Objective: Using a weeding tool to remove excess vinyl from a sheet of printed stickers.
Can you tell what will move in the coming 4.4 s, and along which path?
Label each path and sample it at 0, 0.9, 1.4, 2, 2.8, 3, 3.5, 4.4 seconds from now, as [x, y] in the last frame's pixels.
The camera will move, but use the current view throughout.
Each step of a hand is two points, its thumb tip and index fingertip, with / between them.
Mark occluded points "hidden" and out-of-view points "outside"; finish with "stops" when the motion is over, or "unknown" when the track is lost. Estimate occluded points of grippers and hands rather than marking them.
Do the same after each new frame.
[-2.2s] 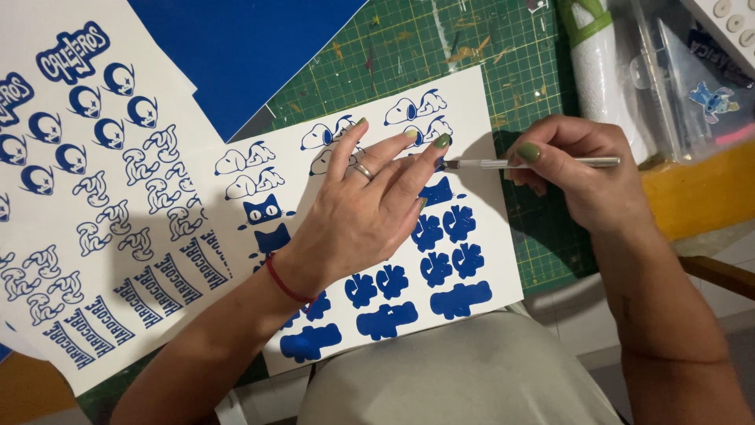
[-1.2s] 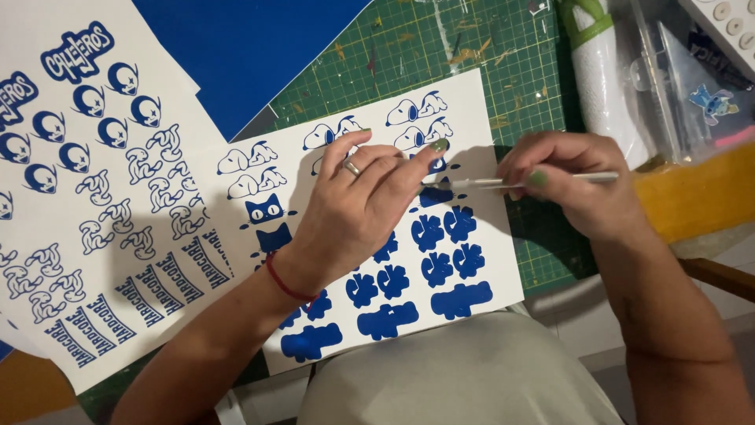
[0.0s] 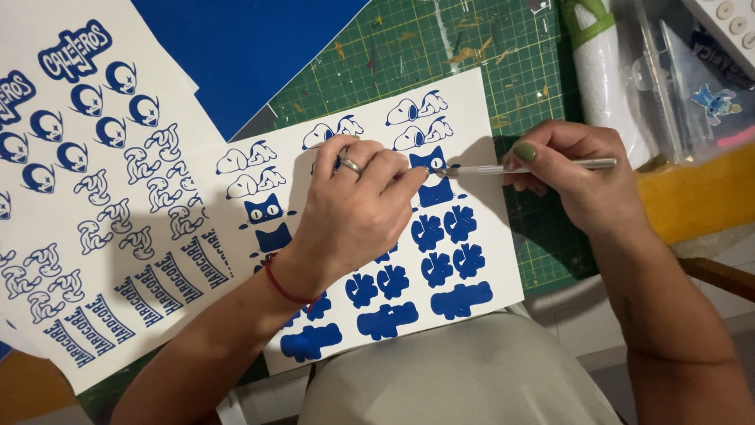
right hand: [518, 147]/[508, 165] [525, 141]/[512, 161] [534, 159]/[522, 172] [521, 143]/[511, 163] [521, 144]/[507, 164] [521, 144]/[509, 161] [518, 145]/[507, 164] [516, 145]/[504, 166]

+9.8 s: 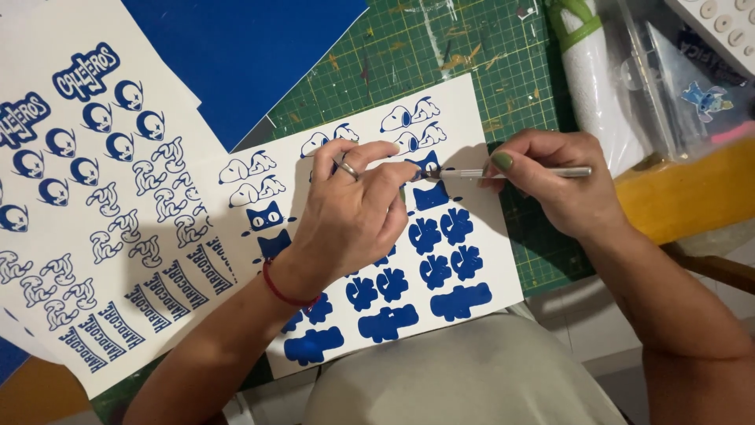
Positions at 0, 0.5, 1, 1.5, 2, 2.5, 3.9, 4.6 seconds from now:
silver craft knife: [505, 172] [506, 172] [504, 172] [505, 172] [504, 173] [505, 172] [522, 168] [517, 169]
small wad of blue vinyl scraps: [418, 175] [417, 176] [416, 177] [416, 175] [414, 175] [408, 174] [406, 172] [404, 187]
left hand: [402, 189]/[407, 171] [401, 190]/[408, 171] [406, 192]/[412, 172] [415, 177]/[413, 161] [414, 174]/[410, 160] [409, 176]/[406, 162] [405, 176]/[406, 158] [411, 192]/[407, 166]
right hand: [498, 159]/[487, 172] [499, 157]/[487, 172] [499, 157]/[486, 170] [499, 157]/[487, 172] [499, 158]/[487, 173] [498, 157]/[487, 172] [518, 141]/[508, 165] [509, 145]/[497, 165]

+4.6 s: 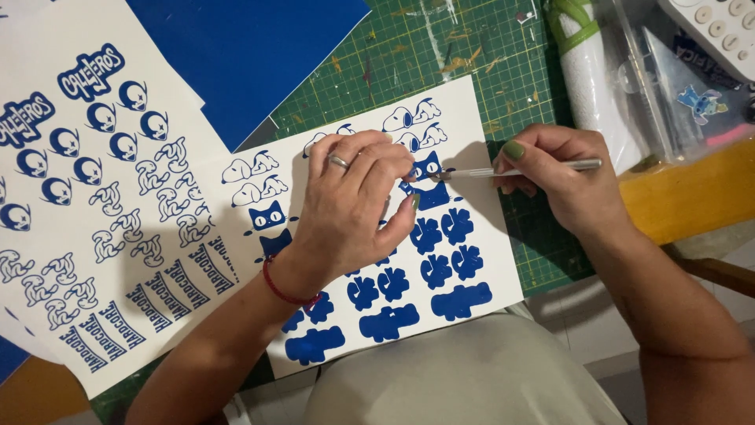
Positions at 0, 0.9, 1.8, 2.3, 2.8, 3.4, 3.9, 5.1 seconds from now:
silver craft knife: [517, 170] [532, 175] [559, 154] [575, 141] [548, 128] [554, 135] [552, 139] [531, 135]
small wad of blue vinyl scraps: [406, 188] [407, 186] [410, 186] [407, 187] [410, 181] [415, 180] [399, 181] [398, 165]
left hand: [413, 193]/[409, 167] [416, 198]/[417, 181] [412, 192]/[413, 182] [414, 190]/[413, 184] [414, 186]/[415, 179] [414, 186]/[418, 177] [400, 178]/[404, 178] [397, 172]/[400, 165]
right hand: [509, 147]/[498, 167] [510, 147]/[494, 164] [522, 158]/[502, 162] [521, 190]/[516, 136] [539, 167]/[525, 134] [527, 163]/[528, 125] [528, 161]/[526, 130] [534, 152]/[529, 124]

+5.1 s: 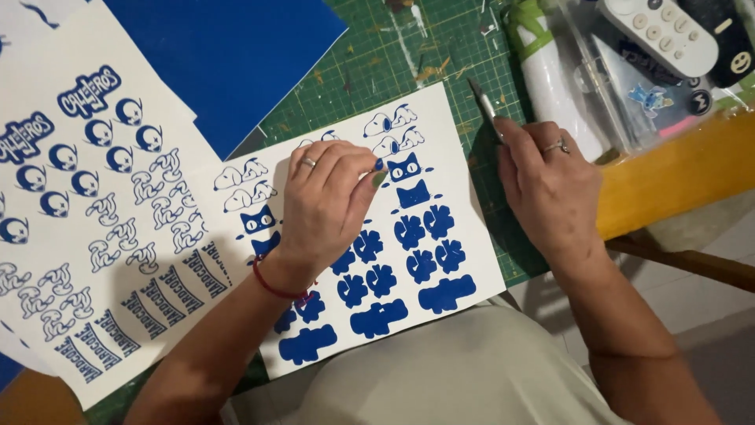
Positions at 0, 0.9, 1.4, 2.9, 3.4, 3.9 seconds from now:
silver craft knife: [495, 128] [544, 146] [539, 144] [475, 128] stops
small wad of blue vinyl scraps: [379, 164] [372, 170] [382, 169] [360, 174] [334, 176] hidden
left hand: [378, 171]/[380, 164] [394, 182]/[376, 167] [386, 180]/[386, 171] [365, 179]/[364, 176] [332, 187]/[338, 175] [302, 176]/[311, 182]
right hand: [506, 148]/[498, 122] [527, 163]/[543, 150] [519, 160]/[518, 143] unknown

